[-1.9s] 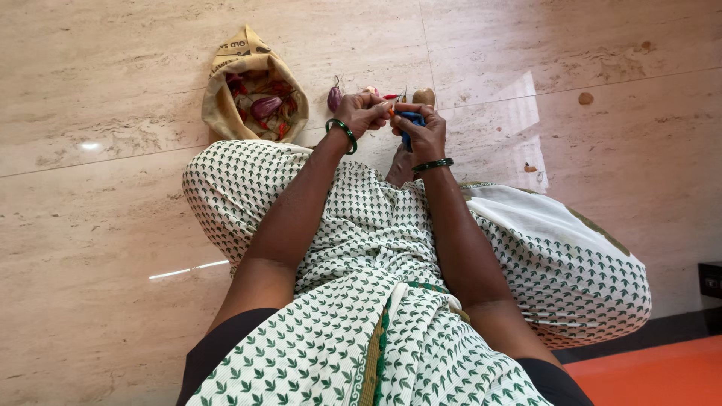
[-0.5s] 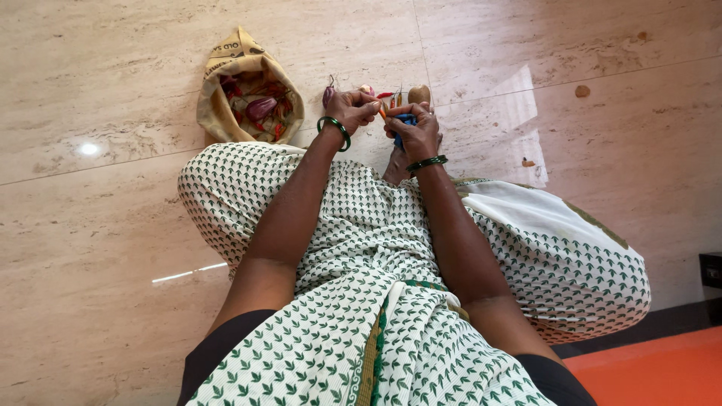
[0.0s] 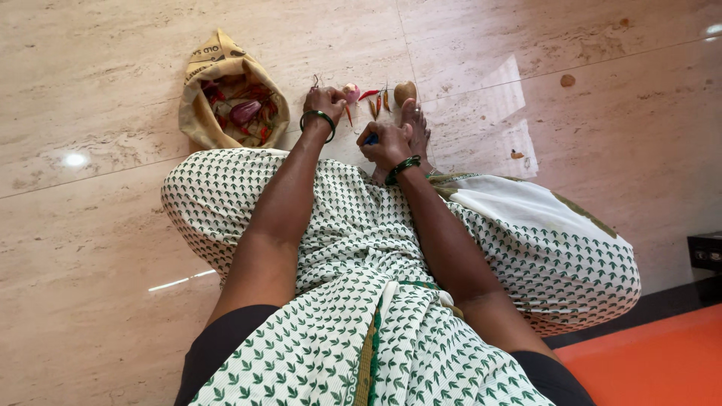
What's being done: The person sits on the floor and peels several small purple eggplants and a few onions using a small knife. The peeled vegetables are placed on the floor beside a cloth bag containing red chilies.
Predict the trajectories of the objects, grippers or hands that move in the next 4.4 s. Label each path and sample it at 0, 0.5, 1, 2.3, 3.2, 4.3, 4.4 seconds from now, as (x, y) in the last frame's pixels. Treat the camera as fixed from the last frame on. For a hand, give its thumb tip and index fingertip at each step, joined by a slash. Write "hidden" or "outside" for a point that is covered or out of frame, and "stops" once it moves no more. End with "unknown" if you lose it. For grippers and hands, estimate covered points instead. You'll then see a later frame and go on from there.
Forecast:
blue cloth: (372, 139) (372, 141) (371, 141) (379, 136) (350, 114) (369, 111) (365, 110)
long-stemmed purple eggplant: (245, 111) (245, 111) (245, 111) hidden (345, 125) (365, 125) (363, 125)
orange-red chili: (349, 115) (366, 121) (366, 121) (366, 121) hidden hidden hidden
left hand: (345, 101)/(343, 97) (276, 81)/(264, 71) (281, 96)/(274, 93) (233, 85)/(222, 88) (345, 103)/(352, 105) (364, 116)/(365, 107) (363, 116)/(364, 106)
right hand: (363, 149)/(361, 142) (364, 155)/(363, 147) (364, 153)/(362, 145) (370, 142)/(367, 134) (352, 127)/(352, 99) (374, 117)/(368, 97) (371, 117)/(368, 96)

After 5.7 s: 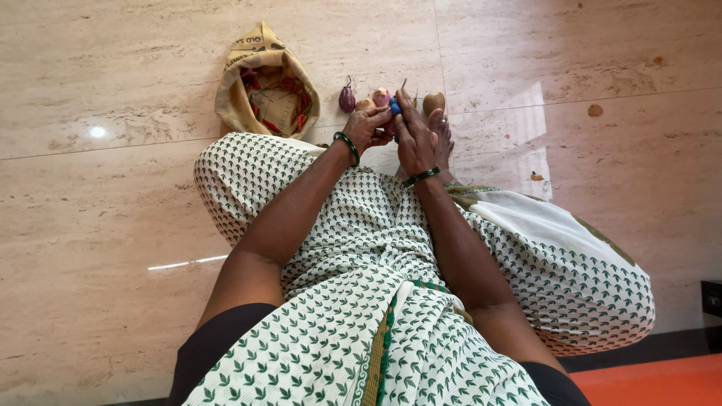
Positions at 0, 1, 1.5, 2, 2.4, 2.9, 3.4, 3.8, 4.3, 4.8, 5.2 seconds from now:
blue cloth: (395, 107) (401, 110) (398, 109) (397, 104) (399, 105) (393, 105) (391, 105) (395, 112) (407, 101) stops
long-stemmed purple eggplant: (389, 122) (391, 103) (386, 103) (390, 109) (391, 113) (386, 116) (386, 116) (387, 116) (395, 113) stops
left hand: (390, 110)/(395, 112) (389, 104)/(389, 97) (388, 102)/(391, 100) (393, 110)/(396, 104) (389, 109)/(393, 104) (386, 102)/(389, 103) (385, 103)/(389, 101) (383, 99)/(390, 108) (384, 98)/(392, 99) (392, 108)/(395, 104) (392, 109)/(391, 98)
right hand: (398, 117)/(401, 90) (406, 115)/(405, 93) (400, 112)/(398, 97) (404, 117)/(401, 100) (403, 111)/(399, 94) (398, 113)/(398, 92) (395, 112)/(395, 89) (392, 122)/(397, 94) (416, 106)/(405, 104) (418, 108)/(406, 107) (415, 105)/(404, 102)

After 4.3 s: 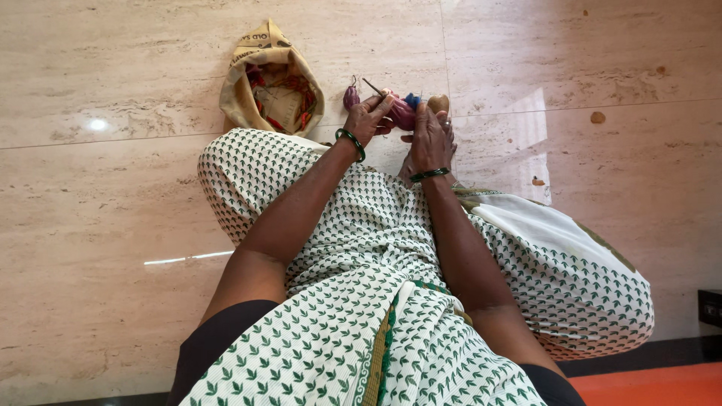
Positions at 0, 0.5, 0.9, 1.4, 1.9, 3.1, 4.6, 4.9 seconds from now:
blue cloth: (413, 101) (416, 106) (412, 106) (408, 109) (413, 105) (395, 105) stops
long-stemmed purple eggplant: (400, 114) (406, 120) (403, 119) (403, 120) (401, 112) (390, 115) stops
left hand: (390, 98)/(397, 99) (397, 108)/(400, 104) (398, 109)/(396, 99) (400, 115)/(402, 104) (398, 115)/(400, 106) (385, 101)/(390, 98) (381, 99)/(385, 94) (390, 109)/(390, 96)
right hand: (422, 107)/(411, 105) (423, 109)/(412, 108) (420, 106)/(409, 103) (415, 107)/(407, 103) (415, 107)/(416, 101) (399, 111)/(399, 91) stops

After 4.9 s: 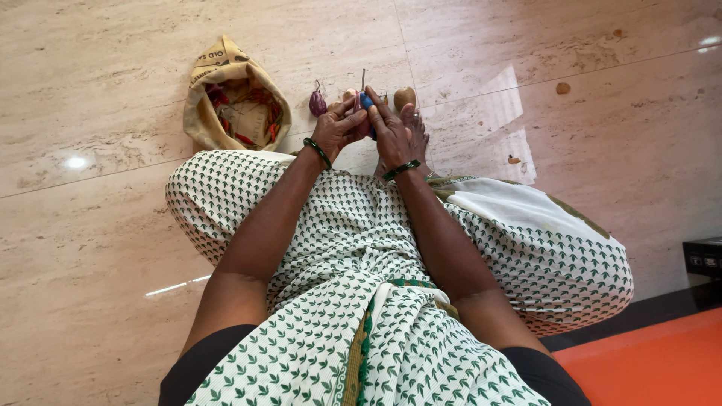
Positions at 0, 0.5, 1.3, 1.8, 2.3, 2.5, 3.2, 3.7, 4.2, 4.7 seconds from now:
blue cloth: (365, 103) (375, 111) (371, 109) (371, 108) (392, 102) (419, 104) (382, 103) (381, 107) (383, 112) (375, 114)
long-stemmed purple eggplant: (360, 116) (364, 113) (361, 115) (361, 120) (379, 106) (401, 109) (373, 112) (367, 121) (372, 134) (363, 128)
left hand: (359, 111)/(359, 98) (356, 108)/(361, 98) (358, 110)/(361, 105) (360, 112)/(365, 114) (379, 95)/(382, 99) (403, 106)/(402, 100) (367, 99)/(375, 96) (359, 106)/(367, 106) (366, 119)/(372, 119) (355, 116)/(361, 112)
right hand: (371, 108)/(365, 89) (381, 106)/(377, 91) (372, 105)/(369, 85) (374, 108)/(374, 89) (401, 103)/(399, 87) (423, 103)/(423, 84) (386, 118)/(387, 100) (387, 118)/(384, 102) (388, 120)/(388, 107) (381, 123)/(379, 108)

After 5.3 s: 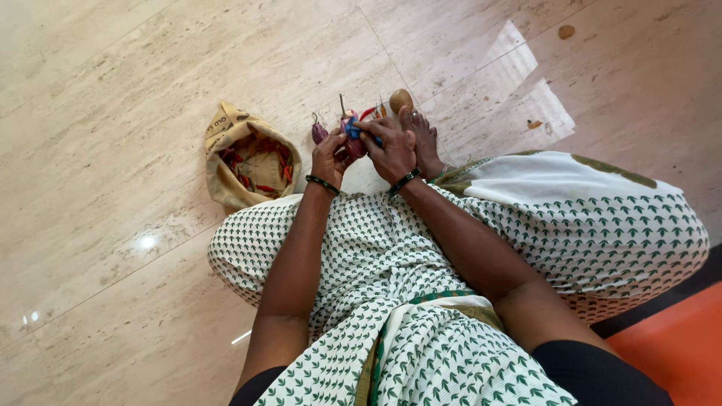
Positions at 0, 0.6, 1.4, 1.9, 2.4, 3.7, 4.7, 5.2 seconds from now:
blue cloth: (353, 130) (359, 126) (359, 131) (356, 147) (356, 146) (357, 148) (365, 127) (357, 144)
long-stemmed purple eggplant: (353, 141) (355, 147) (356, 153) (311, 124) (294, 141) stops
left hand: (340, 135)/(347, 125) (350, 136)/(354, 133) (358, 141)/(360, 137) (315, 116)/(304, 110) (309, 140)/(300, 129) (259, 143)/(257, 147) (355, 145)/(356, 128) (361, 152)/(350, 125)
right hand: (362, 135)/(356, 122) (367, 131)/(363, 121) (365, 133)/(361, 123) (362, 149)/(358, 141) (362, 149)/(357, 141) (361, 151)/(358, 143) (370, 131)/(366, 119) (364, 150)/(357, 140)

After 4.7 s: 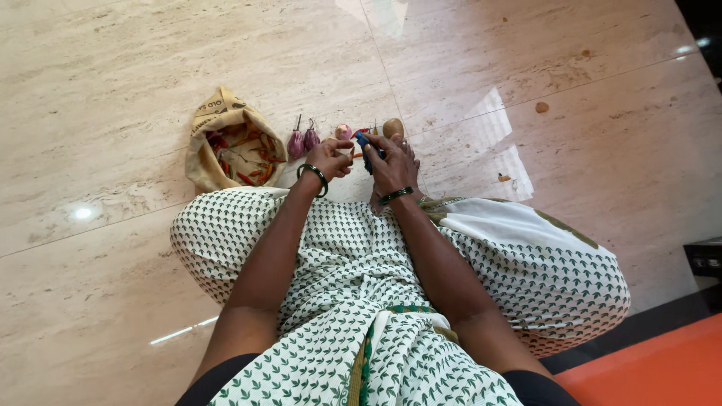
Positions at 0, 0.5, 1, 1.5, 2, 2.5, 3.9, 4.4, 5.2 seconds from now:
blue cloth: (363, 142) (350, 157) (361, 151) (363, 148) (370, 140) (366, 149) (367, 148) (372, 142) (362, 152)
left hand: (348, 157)/(351, 142) (352, 165)/(346, 138) (350, 151)/(348, 143) (350, 147)/(352, 143) (346, 143)/(346, 145) (335, 132)/(334, 135) (350, 141)/(351, 140) (345, 138)/(342, 141) (341, 137)/(337, 142)
right hand: (367, 147)/(366, 135) (356, 163)/(351, 153) (353, 155)/(356, 150) (358, 152)/(360, 146) (371, 146)/(373, 136) (360, 150)/(361, 146) (358, 151)/(359, 147) (368, 142)/(367, 140) (353, 160)/(355, 159)

